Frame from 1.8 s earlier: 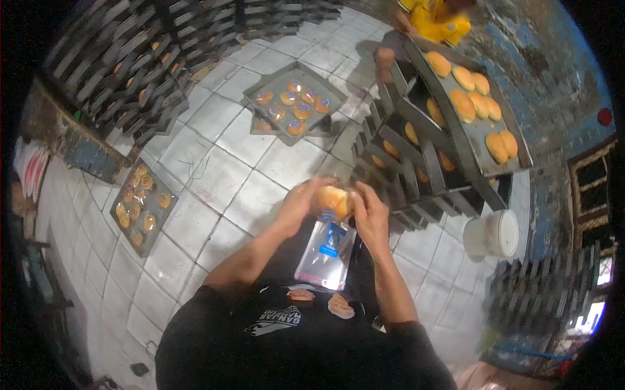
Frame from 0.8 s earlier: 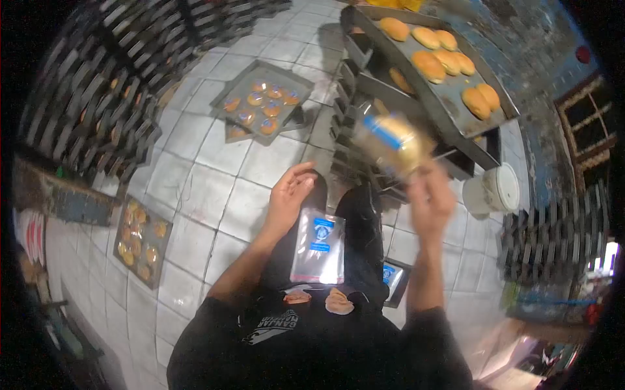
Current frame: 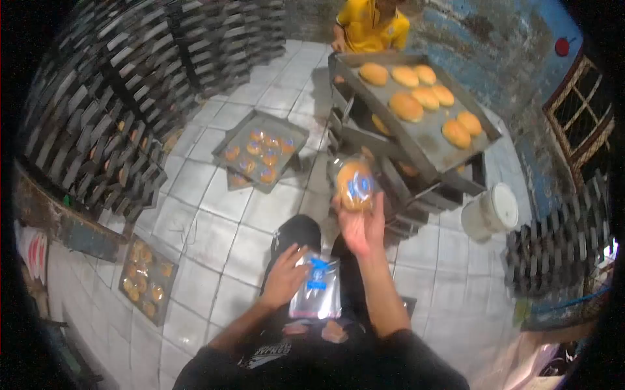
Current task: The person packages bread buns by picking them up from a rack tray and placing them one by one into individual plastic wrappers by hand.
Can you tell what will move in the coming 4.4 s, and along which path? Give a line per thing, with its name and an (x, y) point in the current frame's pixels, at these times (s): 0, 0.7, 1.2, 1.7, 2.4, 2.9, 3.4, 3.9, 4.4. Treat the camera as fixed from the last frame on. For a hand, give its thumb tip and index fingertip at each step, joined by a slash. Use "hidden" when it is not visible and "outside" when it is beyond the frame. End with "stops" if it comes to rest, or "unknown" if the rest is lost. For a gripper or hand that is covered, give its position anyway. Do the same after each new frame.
bun in clear wrapper: (354, 185) (435, 140) stops
golden bread bun: (406, 106) (406, 106) (403, 105) (317, 238) (295, 212) (296, 214) (296, 247) (307, 237) (330, 217)
clear wrapper with blue label: (316, 278) (325, 275) (299, 226) (308, 200) (300, 215) (295, 217) (297, 245) (306, 242) (328, 217)
left hand: (306, 274)/(309, 266) (321, 286)/(327, 286) (297, 246)/(306, 244) (307, 197)/(311, 202) (293, 212)/(299, 203) (270, 207)/(295, 200) (279, 227)/(296, 226) (277, 216)/(284, 223) (286, 218)/(297, 217)
right hand: (386, 190)/(360, 174) (358, 254)/(354, 238) (396, 95)/(408, 94) (326, 252)/(323, 234) (308, 239)/(301, 220) (301, 255)/(302, 251) (306, 260)/(306, 250) (327, 207)/(328, 221) (350, 235)/(347, 241)

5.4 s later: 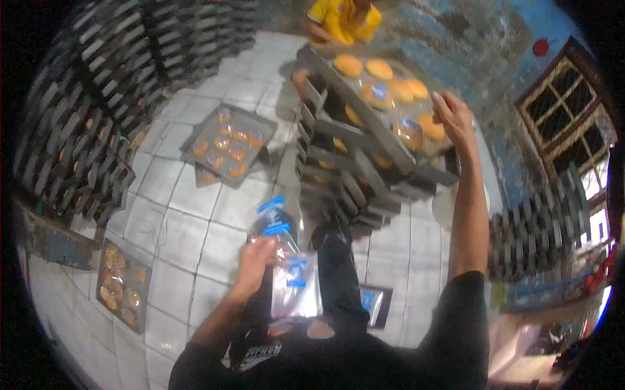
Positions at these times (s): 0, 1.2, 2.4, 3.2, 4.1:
golden bread bun: (432, 127) (285, 231) (270, 217) (281, 250) (419, 116)
clear wrapper with blue label: (275, 224) (275, 208) (267, 219) (277, 248) (417, 116)
left hand: (275, 246)/(281, 248) (269, 215)/(289, 212) (242, 211)/(267, 205) (255, 214)/(263, 220) (288, 262)/(284, 239)
right hand: (435, 99)/(430, 102) (294, 245)/(288, 230) (266, 266)/(275, 262) (289, 224)/(294, 227) (420, 199)/(435, 183)

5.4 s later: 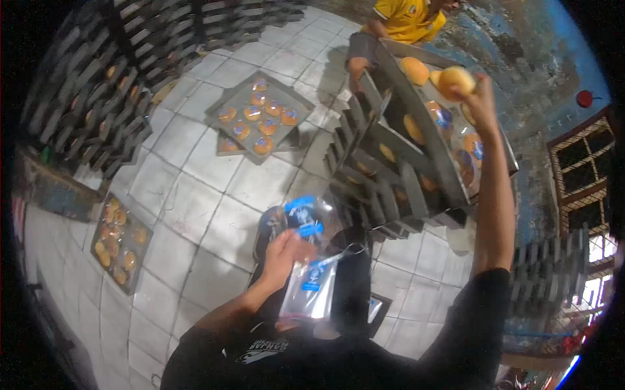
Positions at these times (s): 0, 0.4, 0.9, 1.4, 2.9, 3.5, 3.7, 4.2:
golden bread bun: (455, 83) (319, 247) (296, 231) (307, 215) (307, 239) (355, 230) (487, 161) hidden
clear wrapper with blue label: (307, 219) (296, 201) (293, 214) (313, 223) (307, 249) (357, 241) (495, 180) hidden
left hand: (299, 238)/(304, 235) (293, 191)/(301, 195) (287, 225)/(304, 218) (282, 205)/(313, 203) (279, 209)/(288, 216) (315, 235)/(322, 233) (319, 253)/(319, 233) (313, 289)/(317, 278)
right hand: (454, 82)/(463, 75) (328, 270)/(328, 253) (300, 259)/(299, 237) (314, 259)/(309, 242) (340, 218)/(339, 232) (361, 260)/(379, 237) (493, 197)/(521, 186) (346, 290)/(348, 280)

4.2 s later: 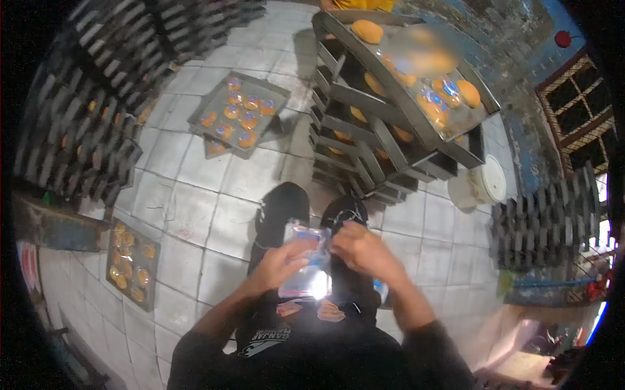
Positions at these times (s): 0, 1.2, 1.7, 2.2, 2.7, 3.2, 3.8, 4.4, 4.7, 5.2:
golden bread bun: (367, 31) (360, 37) (305, 200) (282, 207) (276, 182) (255, 184) (294, 224) (301, 199) (400, 40) (357, 27)
clear wrapper with blue label: (307, 252) (255, 180) (280, 185) (271, 194) (276, 187) (250, 186) (283, 230) (294, 204) (403, 38) hidden
left hand: (301, 257)/(305, 246) (246, 186)/(257, 184) (278, 185)/(300, 187) (266, 197)/(282, 191) (272, 191)/(273, 178) (231, 185)/(257, 175) (257, 197)/(272, 198) (262, 206)/(269, 208) (296, 198)/(298, 186) (303, 263)/(308, 250)
right hand: (336, 254)/(335, 242) (348, 40)/(349, 32) (318, 222)/(311, 206) (290, 223)/(281, 205) (291, 216)/(278, 195) (286, 254)/(290, 246) (296, 209)/(300, 211) (313, 219)/(309, 229) (420, 101)/(430, 94) (330, 261)/(329, 251)

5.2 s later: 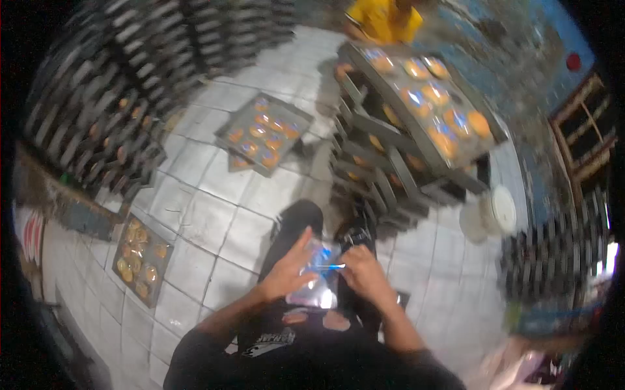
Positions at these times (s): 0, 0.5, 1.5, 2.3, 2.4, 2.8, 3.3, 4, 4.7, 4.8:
golden bread bun: (478, 123) (476, 120) (346, 209) (294, 196) (298, 193) (274, 198) (307, 239) (313, 220) (483, 112) (483, 112)
clear wrapper with blue label: (320, 263) (297, 209) (290, 184) (296, 201) (299, 197) (272, 198) (299, 242) (310, 220) hidden hidden
left hand: (314, 271)/(321, 259) (294, 229)/(300, 232) (287, 187)/(291, 189) (287, 200)/(297, 192) (286, 196)/(300, 189) (248, 193)/(271, 186) (290, 211)/(298, 211) (283, 217)/(289, 221) (311, 265)/(321, 256) (316, 273)/(323, 262)
right hand: (340, 271)/(339, 262) (490, 122)/(487, 118) (347, 220)/(349, 199) (303, 228)/(295, 206) (306, 221)/(298, 207) (307, 324)/(306, 315) (316, 215)/(317, 215) (329, 234)/(323, 240) (341, 270)/(345, 253) (352, 271)/(351, 262)

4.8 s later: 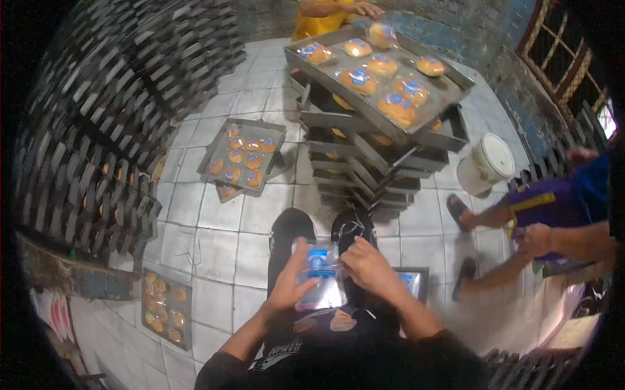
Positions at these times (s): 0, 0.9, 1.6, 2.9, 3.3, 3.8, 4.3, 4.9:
golden bread bun: hidden (425, 120) (325, 222) (283, 217) (293, 240) (307, 240) (306, 232) (424, 113)
clear wrapper with blue label: (318, 267) (287, 219) (291, 199) (275, 221) (279, 241) (290, 248) (298, 234) hidden
left hand: (311, 277)/(315, 265) (286, 237)/(293, 238) (291, 206)/(304, 205) (247, 222)/(271, 210) (265, 235)/(286, 229) (267, 218)/(275, 221) (273, 239)/(280, 241) (305, 270)/(307, 260)
right hand: (345, 266)/(342, 258) (412, 107)/(424, 104) (325, 239)/(314, 228) (278, 262)/(282, 259) (292, 264)/(288, 251) (290, 214)/(300, 219) (316, 242)/(310, 248) (344, 257)/(345, 241)

